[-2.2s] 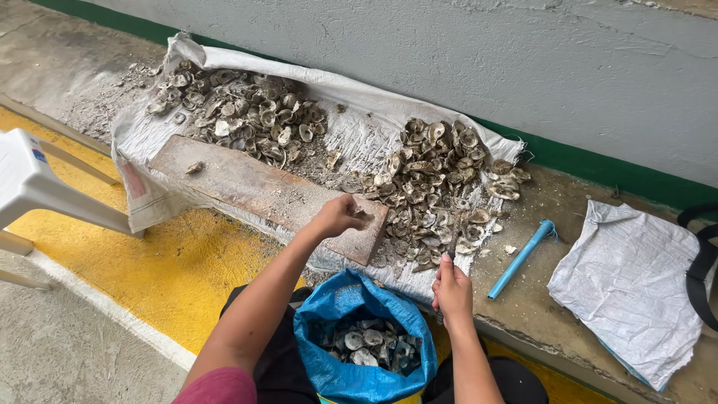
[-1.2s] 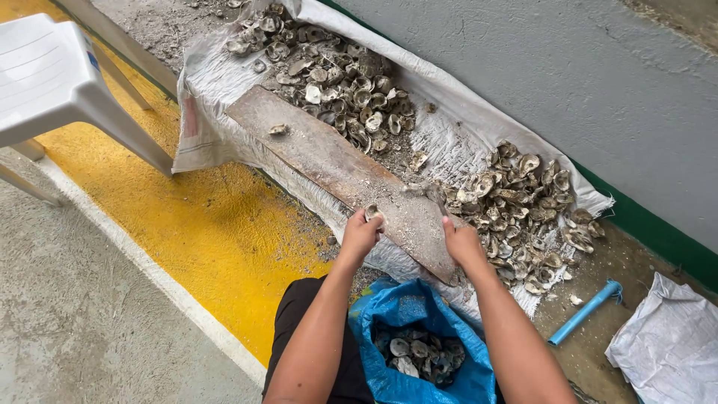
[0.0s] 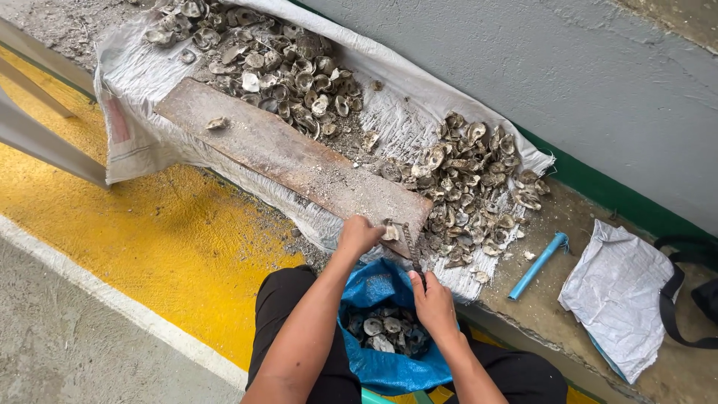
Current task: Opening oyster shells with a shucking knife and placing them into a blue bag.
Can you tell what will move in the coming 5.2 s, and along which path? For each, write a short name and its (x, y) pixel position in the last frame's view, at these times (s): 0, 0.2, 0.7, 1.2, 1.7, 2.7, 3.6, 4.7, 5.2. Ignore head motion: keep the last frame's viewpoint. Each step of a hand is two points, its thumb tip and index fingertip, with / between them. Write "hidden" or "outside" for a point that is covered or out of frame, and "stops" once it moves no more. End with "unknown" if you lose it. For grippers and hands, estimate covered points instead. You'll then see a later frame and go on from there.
metal shucking tool with a spike: (413, 256) (415, 255) (415, 254) (406, 253) (408, 248) (410, 243) (414, 248) (416, 247) (423, 242)
small round oyster shell: (389, 231) (392, 231) (395, 217) (390, 216) (384, 216) (387, 219) (393, 224) (393, 222) (392, 217)
left hand: (384, 228)/(374, 240) (385, 237)/(380, 246) (392, 226)/(386, 218) (392, 227)/(385, 224) (379, 223)/(372, 227) (386, 228)/(377, 214) (400, 235)/(383, 219) stops
right hand: (411, 273)/(420, 288) (412, 272)/(420, 288) (407, 269)/(412, 291) (405, 269)/(414, 286) (407, 266)/(414, 285) (411, 262)/(420, 278) (414, 265)/(422, 285) (415, 260)/(424, 277) (423, 260)/(420, 286)

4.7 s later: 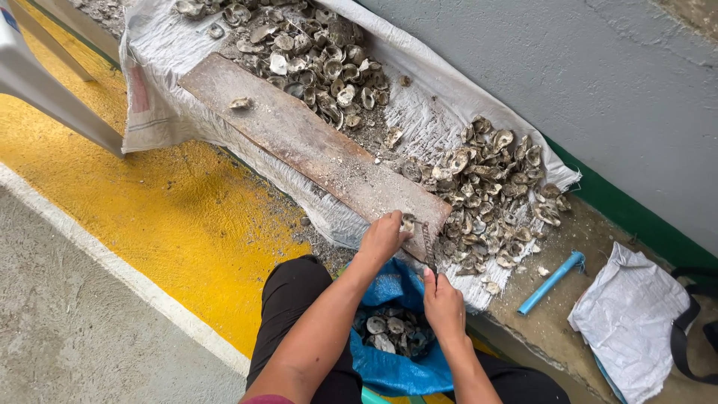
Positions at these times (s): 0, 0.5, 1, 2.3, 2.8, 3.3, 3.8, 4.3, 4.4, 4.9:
metal shucking tool with a spike: (429, 251) (436, 246) (430, 249) (444, 241) (427, 244) (424, 245) (458, 252) (485, 257) (490, 257) (532, 253)
small round oyster shell: (407, 222) (407, 218) (408, 219) (408, 213) (405, 216) (404, 218) (405, 213) (414, 276) (390, 326) hidden
left hand: (410, 234)/(397, 218) (411, 231)/(399, 218) (410, 231)/(398, 217) (410, 227)/(396, 214) (408, 225)/(396, 213) (407, 225)/(394, 213) (407, 220)/(392, 211) (415, 269)/(413, 266) (397, 325)/(397, 320) (445, 222)/(438, 222)
right hand: (427, 264)/(434, 282) (434, 265)/(428, 290) (428, 266)/(432, 288) (436, 259)/(439, 280) (425, 265)/(432, 284) (423, 265)/(429, 283) (455, 271)/(448, 296) (483, 275)/(475, 297) (488, 269)/(480, 291) (525, 264)/(514, 282)

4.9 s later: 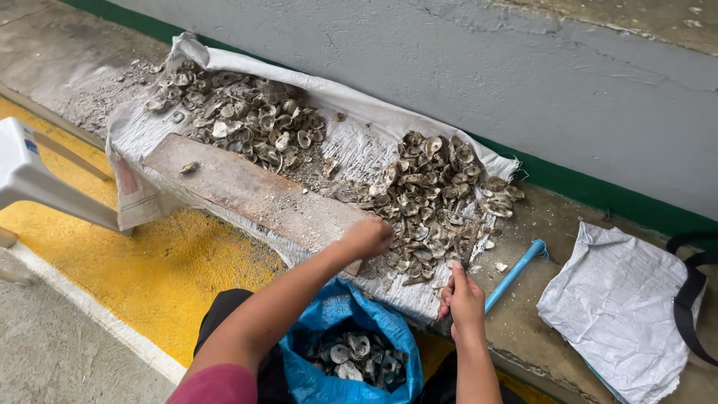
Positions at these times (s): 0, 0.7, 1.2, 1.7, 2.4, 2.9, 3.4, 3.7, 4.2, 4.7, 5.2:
metal shucking tool with a spike: (463, 254) (472, 258) (435, 253) (392, 257) (386, 269) (380, 263) (378, 265) (380, 258) (379, 252) stops
elongated oyster shell: hidden (413, 182) (356, 235) (356, 233) (356, 232) (354, 232) (345, 240) (351, 237) (355, 236) stops
left hand: (390, 237)/(386, 239) (404, 184)/(409, 184) (344, 252)/(342, 233) (352, 246)/(341, 238) (357, 222)/(351, 219) (344, 228)/(340, 225) (341, 255)/(325, 243) (351, 252)/(336, 241) (354, 252)/(343, 235) stops
right hand: (458, 266)/(451, 286) (462, 266)/(457, 291) (426, 264)/(427, 289) (389, 270)/(400, 295) (380, 273)/(393, 296) (382, 276)/(394, 301) (380, 278)/(397, 301) (381, 273)/(394, 295) (374, 271)/(389, 294) (370, 272)/(383, 295) (371, 269)/(381, 292)

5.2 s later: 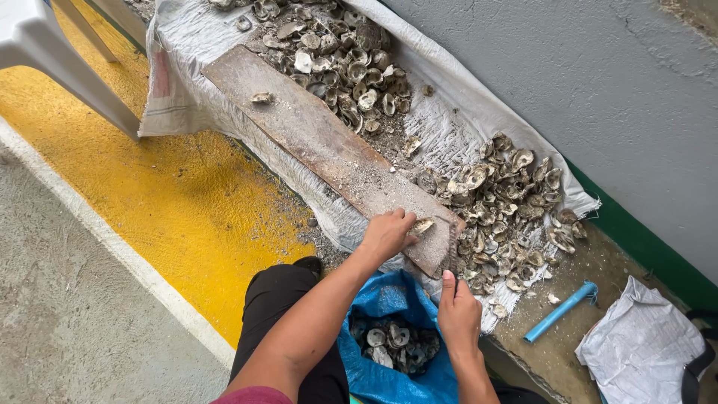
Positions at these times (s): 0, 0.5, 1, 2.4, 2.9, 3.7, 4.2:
metal shucking tool with a spike: (453, 254) (447, 256) (467, 249) (474, 253) (461, 253) (455, 253) (444, 249)
right hand: (447, 273)/(446, 296) (443, 277)/(446, 300) (460, 266)/(452, 294) (463, 268)/(460, 288) (451, 265)/(452, 289) (452, 272)/(452, 295) (441, 265)/(444, 283)

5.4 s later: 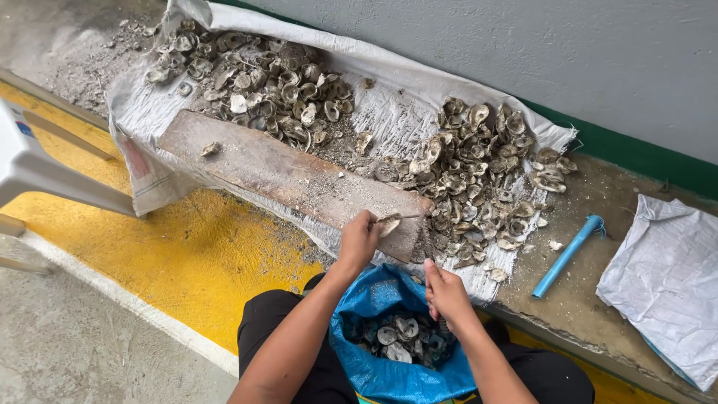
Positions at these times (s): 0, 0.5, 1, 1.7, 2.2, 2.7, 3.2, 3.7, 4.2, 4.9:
metal shucking tool with a spike: (429, 247) (465, 240) (492, 239) (484, 239) (501, 238) (496, 240) (454, 247) (440, 255) (417, 266) (415, 258)
elongated oyster shell: (388, 224) (392, 235) (414, 353) stops
small cupped gray oyster shell: hidden hidden hidden (396, 175) (406, 175) (401, 211) (373, 239) (375, 237) (383, 232) (386, 231)
left hand: (384, 228)/(376, 226) (383, 240)/(378, 238) (412, 290)/(407, 287) (405, 186)/(394, 166) (415, 188)/(415, 184) (406, 221)/(415, 213) (372, 233)/(378, 223) (390, 251)/(361, 242) (387, 243)/(374, 226) (386, 241)/(376, 230)
right hand: (428, 261)/(430, 287) (454, 255)/(452, 279) (477, 256)/(476, 278) (470, 256)/(468, 271) (482, 254)/(477, 259) (477, 256)/(473, 263) (441, 264)/(442, 275) (432, 269)/(434, 283) (418, 282)/(428, 298) (415, 280)/(425, 297)

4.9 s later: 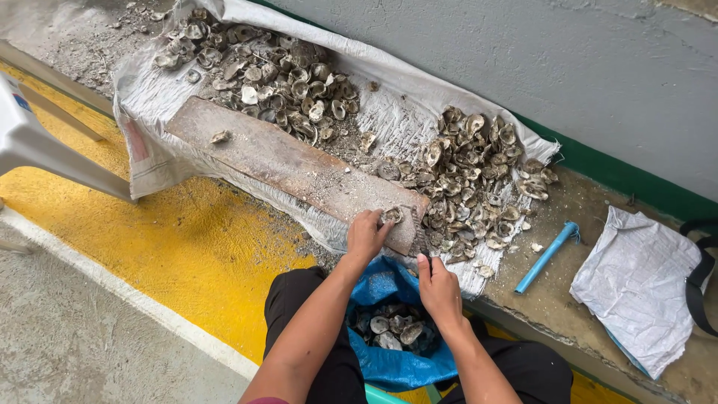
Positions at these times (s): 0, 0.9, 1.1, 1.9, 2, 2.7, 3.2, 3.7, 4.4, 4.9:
metal shucking tool with a spike: (421, 239) (430, 240) (419, 243) (420, 243) (418, 243) (432, 231) (426, 239) (450, 245) (503, 239) (498, 234)
small cupped gray oyster shell: (392, 215) (391, 219) (390, 218) (392, 216) (391, 217) (392, 214) (389, 209) (387, 225) (406, 315) (406, 315)
left hand: (392, 224)/(382, 214) (391, 225)/(381, 216) (391, 225)/(381, 216) (392, 223)/(382, 212) (391, 223)/(381, 213) (393, 222)/(383, 216) (391, 221)/(381, 213) (380, 223)/(375, 228) (431, 244)/(421, 242) (434, 185)/(440, 181)
right hand: (420, 259)/(427, 276) (424, 257)/(429, 275) (417, 261)/(424, 276) (419, 253)/(425, 271) (415, 255)/(424, 272) (425, 250)/(430, 268) (423, 258)/(428, 277) (449, 262)/(449, 286) (496, 256)/(485, 278) (491, 248)/(480, 269)

